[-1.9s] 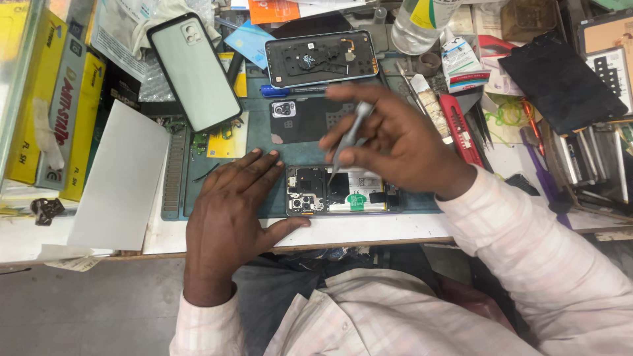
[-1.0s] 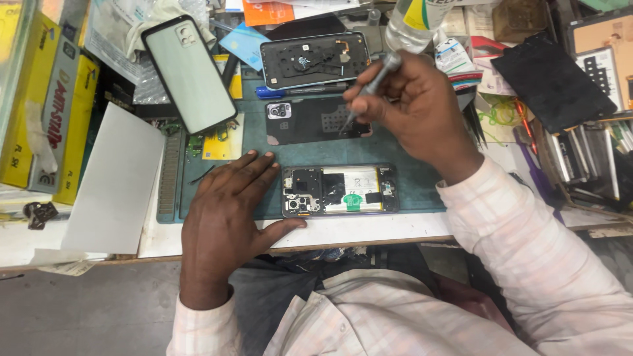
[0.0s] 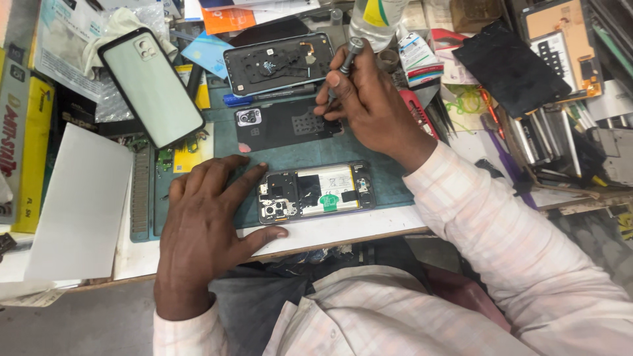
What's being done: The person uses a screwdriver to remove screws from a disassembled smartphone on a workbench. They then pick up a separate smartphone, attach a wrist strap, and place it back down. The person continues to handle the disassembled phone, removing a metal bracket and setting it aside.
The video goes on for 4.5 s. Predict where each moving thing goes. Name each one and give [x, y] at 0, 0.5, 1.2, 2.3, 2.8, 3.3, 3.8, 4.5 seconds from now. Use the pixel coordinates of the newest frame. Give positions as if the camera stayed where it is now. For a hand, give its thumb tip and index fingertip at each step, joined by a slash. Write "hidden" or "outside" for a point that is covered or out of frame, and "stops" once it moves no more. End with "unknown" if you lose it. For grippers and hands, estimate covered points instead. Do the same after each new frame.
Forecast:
gray precision screwdriver: [341, 74] [344, 98] [328, 125] [324, 133] [327, 127] [325, 128] [326, 126] [323, 122]
opened smartphone with exposed white battery: [316, 192] [298, 190] [288, 191] stops
left hand: [286, 234]/[259, 168] [263, 228]/[242, 170] [254, 227]/[232, 169] stops
right hand: [331, 72]/[333, 67] [335, 118]/[330, 73] [318, 146]/[305, 104] [327, 146]/[298, 113] [350, 131]/[293, 98] [354, 128]/[294, 99] [355, 125]/[297, 94] [332, 128]/[297, 87]

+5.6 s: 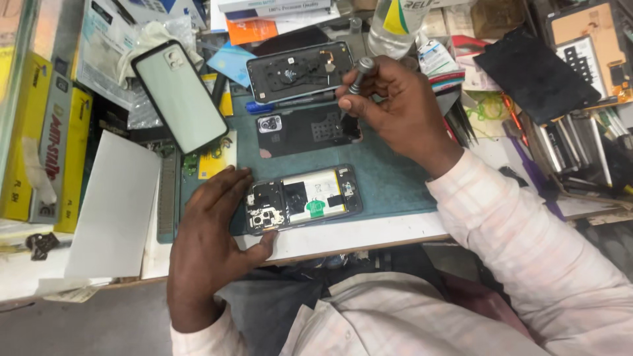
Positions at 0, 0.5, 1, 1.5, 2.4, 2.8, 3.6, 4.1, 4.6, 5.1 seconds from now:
gray precision screwdriver: [356, 84] [365, 80] [354, 116] [348, 132] [351, 137] [350, 139] [355, 138] [354, 138] stops
right hand: [340, 101]/[345, 77] [356, 78]/[359, 72] [346, 137]/[347, 113] [339, 156]/[344, 132] [348, 156]/[326, 126] [368, 150]/[316, 110] [380, 140]/[321, 117] [376, 135]/[321, 114] [376, 142]/[319, 112] [361, 143]/[320, 108]

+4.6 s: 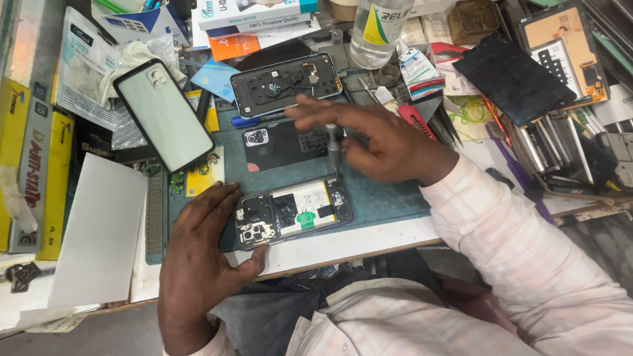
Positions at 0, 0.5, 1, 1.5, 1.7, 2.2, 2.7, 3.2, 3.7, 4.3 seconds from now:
gray precision screwdriver: [333, 148] [330, 147] [333, 145] [327, 144] [328, 143] [342, 100] [344, 96] [343, 100] [328, 148] [330, 157]
right hand: [357, 150]/[298, 126] [342, 153]/[298, 121] [337, 151]/[300, 118] [326, 165]/[293, 114] [329, 163]/[295, 105] [332, 107]/[333, 98] [337, 95]/[336, 87] [332, 103]/[336, 88] [319, 170]/[308, 131] [320, 187]/[313, 147]

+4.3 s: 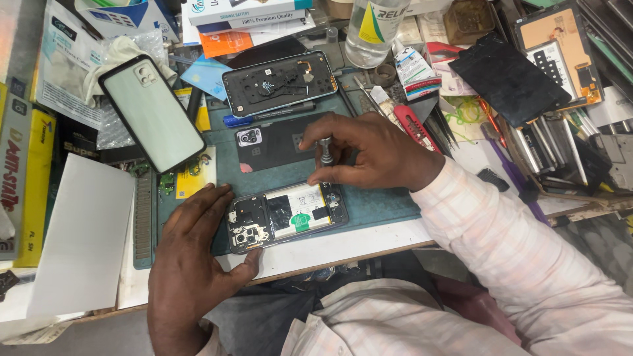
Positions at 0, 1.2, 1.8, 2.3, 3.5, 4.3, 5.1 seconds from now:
gray precision screwdriver: [325, 157] [330, 174] [327, 159] [326, 156] [329, 166] [326, 162] [325, 150]
right hand: [315, 187]/[309, 146] [332, 187]/[293, 173] [329, 170]/[289, 138] [329, 167]/[291, 131] [352, 160]/[290, 147] [319, 183]/[289, 138] [323, 170]/[287, 113]

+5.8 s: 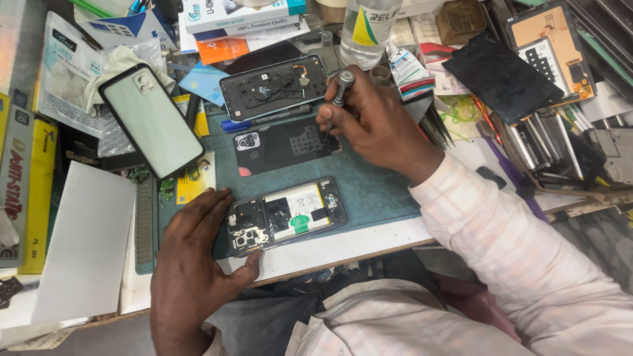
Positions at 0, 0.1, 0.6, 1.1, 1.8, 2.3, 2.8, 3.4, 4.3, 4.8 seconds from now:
gray precision screwdriver: [337, 100] [338, 98] [335, 102] [327, 158] [334, 179] [344, 179] [336, 185] [332, 195] [333, 173] [331, 177]
right hand: [324, 109]/[332, 97] [322, 105]/[329, 94] [321, 109]/[326, 103] [319, 188]/[300, 149] [329, 214]/[315, 173] [331, 216]/[343, 180] [322, 211]/[316, 187] [336, 209]/[296, 199] [332, 184]/[286, 159] [334, 198]/[291, 168]

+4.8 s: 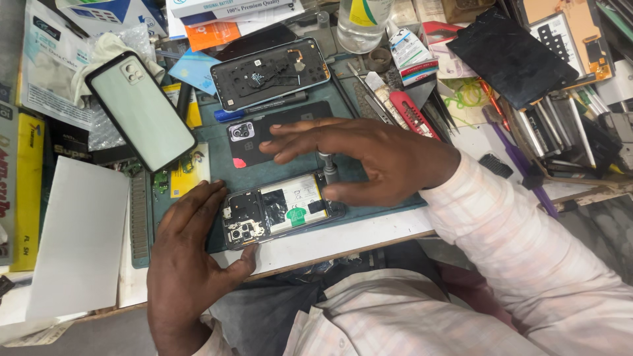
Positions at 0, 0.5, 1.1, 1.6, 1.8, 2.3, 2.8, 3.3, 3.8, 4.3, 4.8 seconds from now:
gray precision screwdriver: [329, 169] [330, 174] [328, 170] [330, 166] [325, 165] [333, 108] [329, 117] [332, 96] [342, 77] [329, 105] [319, 187]
right hand: [332, 192]/[286, 160] [348, 183]/[282, 168] [332, 190]/[290, 163] [322, 197]/[286, 153] [319, 189]/[272, 128] [316, 127]/[301, 68] [317, 142]/[303, 92] [321, 116]/[323, 98] [328, 89]/[330, 83] [322, 131]/[314, 58] [318, 216]/[300, 183]

